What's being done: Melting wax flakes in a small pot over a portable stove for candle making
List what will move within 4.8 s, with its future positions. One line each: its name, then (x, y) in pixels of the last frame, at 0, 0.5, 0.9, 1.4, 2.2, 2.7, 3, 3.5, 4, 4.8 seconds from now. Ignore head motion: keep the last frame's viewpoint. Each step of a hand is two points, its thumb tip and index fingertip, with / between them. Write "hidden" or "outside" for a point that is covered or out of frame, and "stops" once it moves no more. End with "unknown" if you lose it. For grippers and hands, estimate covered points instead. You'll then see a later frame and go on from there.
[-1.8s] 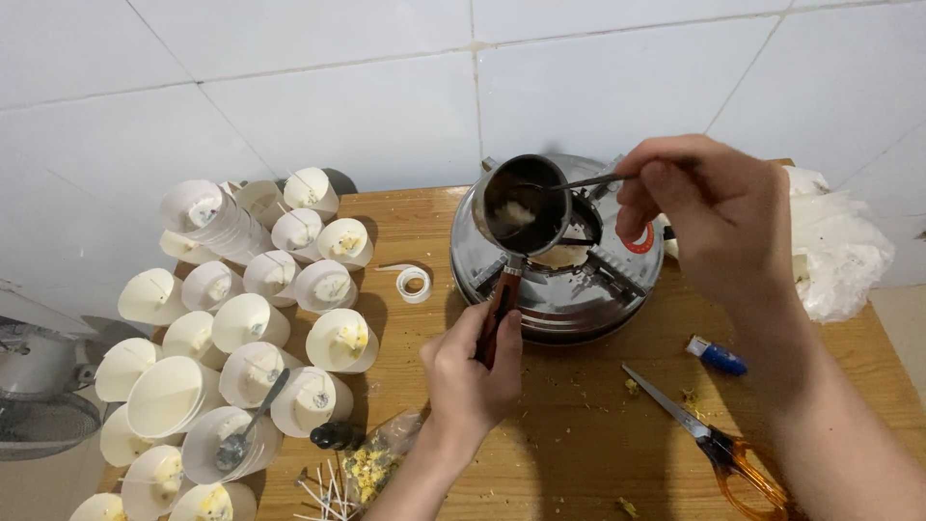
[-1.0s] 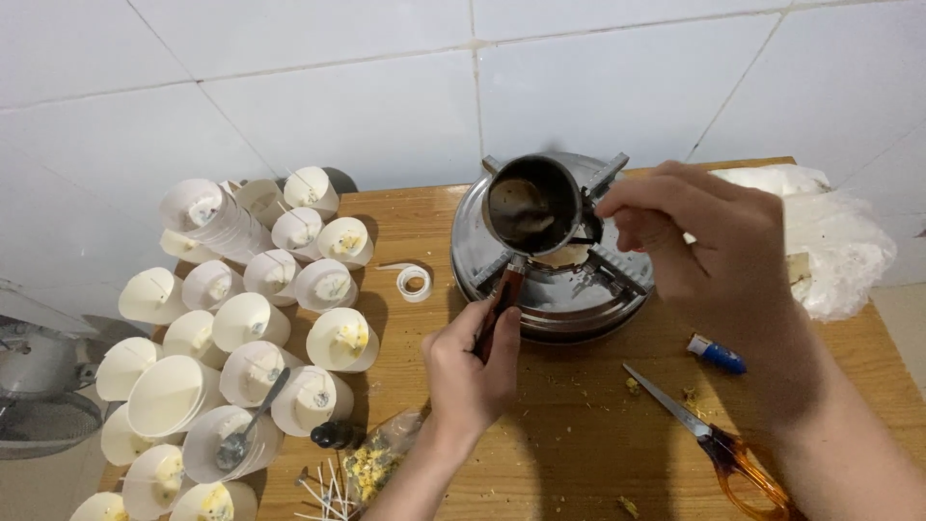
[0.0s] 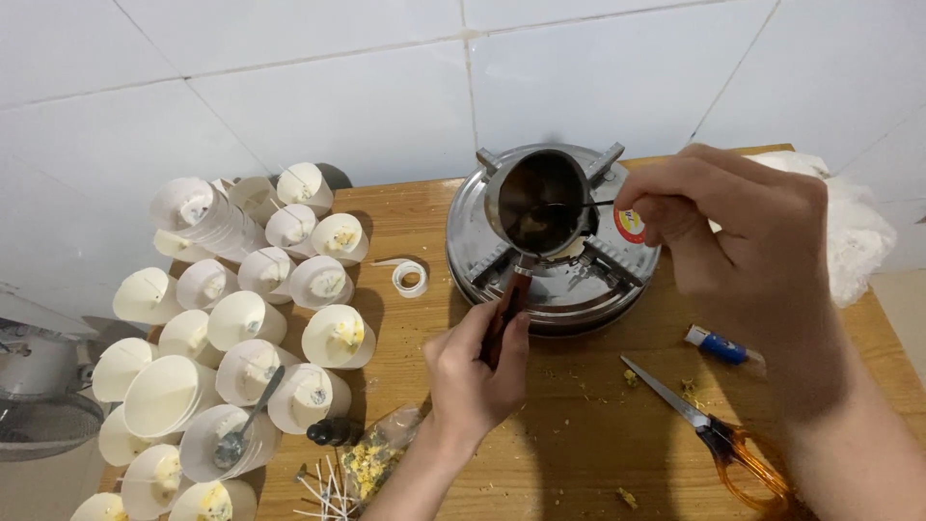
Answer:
small steel pot with wooden handle: (540, 204) (541, 204) (538, 200) (554, 208) (550, 212) (544, 211) (560, 209) (547, 202) (544, 208) (545, 213)
metal stirring spoon: (583, 205) (588, 198) (599, 171) (602, 172) (576, 188) (568, 214) (591, 178) (579, 188) (573, 206) (575, 214)
left hand: (521, 318)/(517, 308) (521, 319)/(515, 304) (511, 307)/(514, 339) (525, 316)/(532, 319) (508, 298)/(513, 343) (488, 292)/(518, 323) (505, 299)/(510, 342) (493, 297)/(530, 289) (486, 295)/(525, 287) (480, 297)/(521, 291)
right hand: (653, 183)/(625, 205) (658, 175)/(624, 199) (666, 155)/(648, 180) (654, 154)/(632, 173) (630, 176)/(594, 185) (608, 196)/(582, 206) (650, 162)/(611, 172) (635, 175)/(592, 193) (614, 191)/(587, 205) (617, 187)/(594, 209)

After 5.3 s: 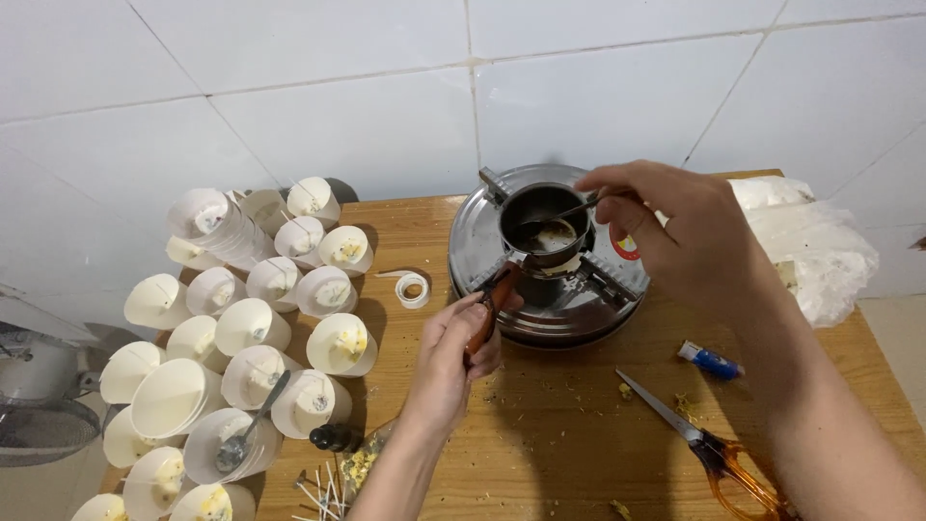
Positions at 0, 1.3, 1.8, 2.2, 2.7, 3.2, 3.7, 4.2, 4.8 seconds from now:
metal stirring spoon: (576, 210) (582, 197) (593, 201) (611, 175) (587, 209) (608, 175) (594, 204) (584, 197) (581, 208)
left hand: (483, 305)/(522, 300) (501, 318)/(539, 292) stops
right hand: (611, 200)/(582, 186) (654, 187)/(611, 200) (639, 163)/(618, 181) (674, 139)/(645, 161) (631, 168)/(609, 192) (671, 137)/(645, 157) (642, 159)/(623, 185) (652, 162)/(629, 195) (665, 199)/(617, 207)

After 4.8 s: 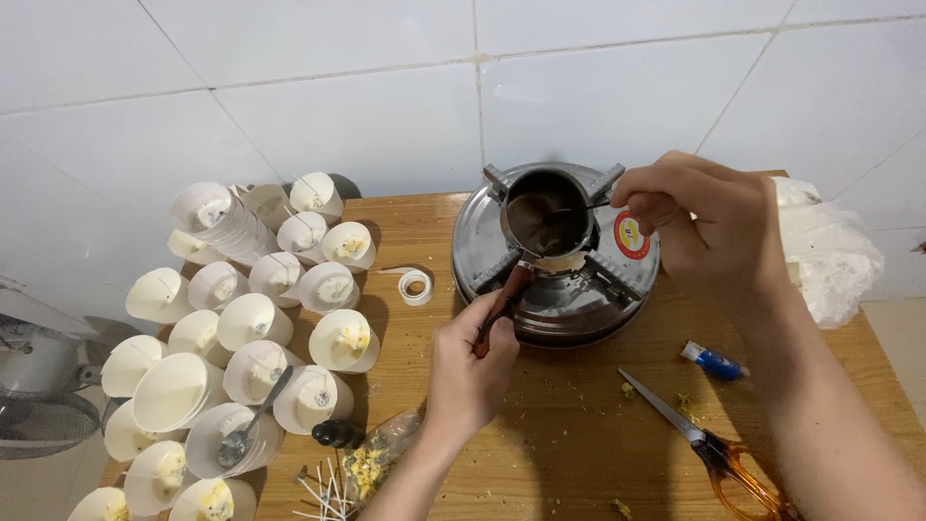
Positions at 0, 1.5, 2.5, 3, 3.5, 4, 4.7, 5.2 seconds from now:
metal stirring spoon: (587, 207) (589, 197) (592, 188) (585, 193) (584, 223) (608, 215) (590, 205) (591, 184)
left hand: (503, 322)/(528, 285) (504, 324)/(528, 277) (505, 322)/(528, 280) (511, 323)/(533, 274) (505, 322)/(541, 289) (505, 321)/(534, 289) (497, 328)/(529, 284) (489, 314)/(527, 306)
right hand: (672, 199)/(623, 206) (666, 175)/(631, 201) (665, 171)/(632, 197) (652, 190)/(610, 199) (626, 196)/(601, 219) (680, 195)/(638, 212) (649, 188)/(616, 211) (660, 165)/(631, 184)

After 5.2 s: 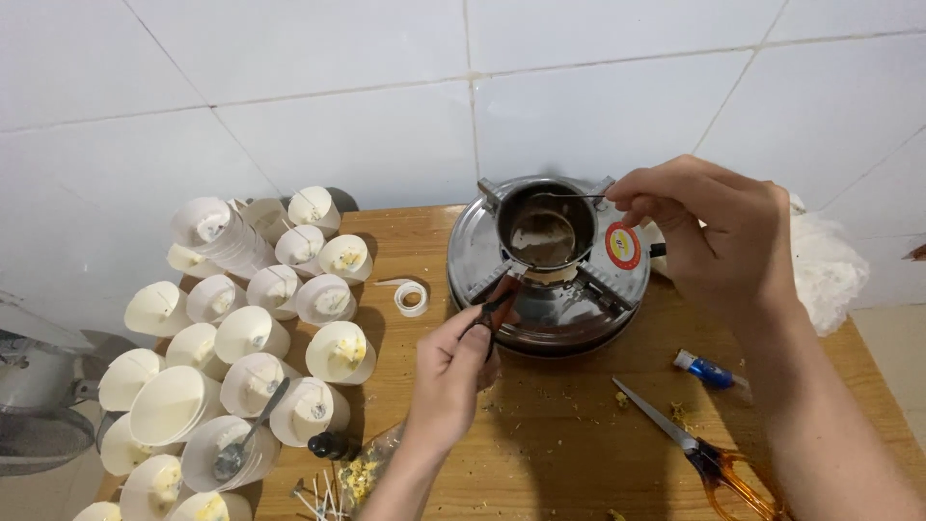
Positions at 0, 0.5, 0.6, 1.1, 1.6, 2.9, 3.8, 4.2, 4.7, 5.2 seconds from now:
small steel pot with wooden handle: (546, 229) (535, 231) (531, 234) (534, 231) (543, 236) (548, 242) (550, 231) (522, 219) (539, 222) (553, 222)
metal stirring spoon: (580, 197) (556, 229) (559, 245) (579, 234) (596, 214) (599, 230) (589, 198) (580, 217) (616, 177) (614, 207)
left hand: (484, 323)/(522, 316) (470, 317)/(508, 315) (466, 314)/(501, 323) (472, 313)/(506, 308) (483, 319)/(511, 330) (487, 322)/(518, 333) (498, 333)/(528, 294) (492, 340)/(507, 304) (497, 339)/(516, 292) (497, 344)/(523, 297)
right hand: (646, 179)/(618, 196) (608, 218)/(577, 229) (606, 222)/(589, 237) (633, 210)/(614, 231) (659, 187)/(623, 200) (639, 189)/(618, 214) (655, 180)/(626, 191) (638, 175)/(612, 196) (699, 137)/(666, 161) (670, 171)/(642, 208)

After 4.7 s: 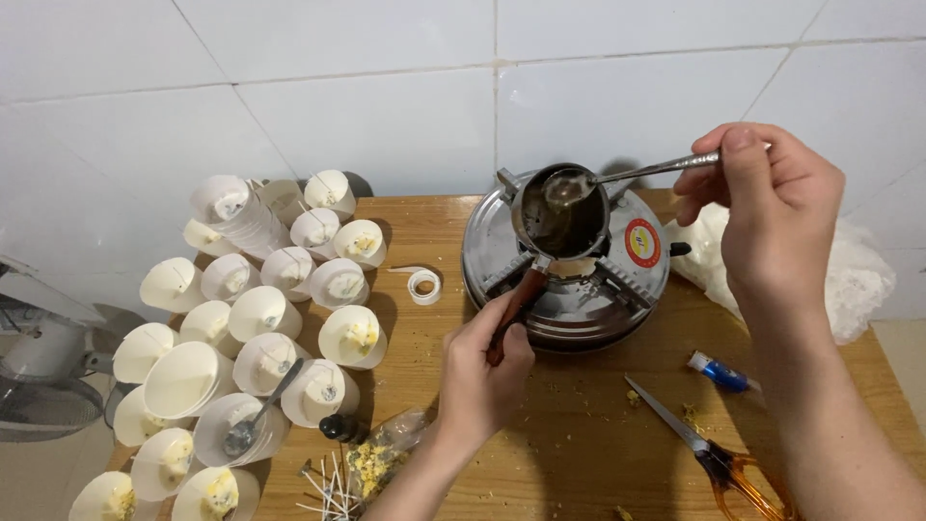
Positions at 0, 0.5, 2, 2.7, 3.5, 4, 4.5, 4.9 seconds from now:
small steel pot with wooden handle: (561, 214) (574, 215) (565, 216) (570, 218) (568, 219) (600, 223) (534, 253) (482, 348)
metal stirring spoon: (644, 171) (639, 202) (638, 187) (661, 175) (645, 186) (648, 231) (589, 301) (517, 378)
left hand: (513, 330)/(534, 284) (512, 336)/(540, 289) (520, 341)/(530, 294) (524, 347)/(536, 305) (521, 350)/(535, 309) (540, 334)/(573, 307) (485, 358)/(522, 348) (455, 465)/(484, 442)
right hand: (734, 133)/(697, 157) (705, 166)/(672, 204) (721, 143)/(693, 165) (768, 130)/(726, 165) (736, 135)/(706, 162) (708, 209)/(698, 231) unknown

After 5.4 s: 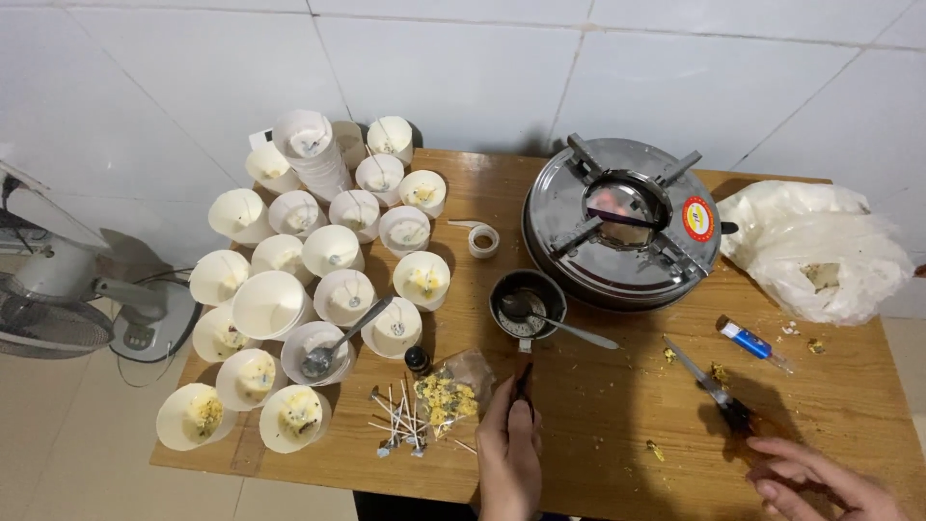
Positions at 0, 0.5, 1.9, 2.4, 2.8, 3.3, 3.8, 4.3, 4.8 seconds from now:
white paper cup with wick: (220, 276) (220, 276) (220, 276) (219, 275) (155, 266) (414, 455) (524, 492) (656, 390) (638, 383)
left hand: (518, 398)/(541, 402) (520, 391)/(541, 372) (234, 444)/(255, 460) (207, 289)/(194, 287) (115, 279)/(133, 288) (385, 427)/(372, 461) (493, 460)/(484, 490) (522, 418)/(506, 420) (557, 397)/(523, 385)
right hand: (760, 487)/(752, 441) (745, 476)/(735, 437) unknown

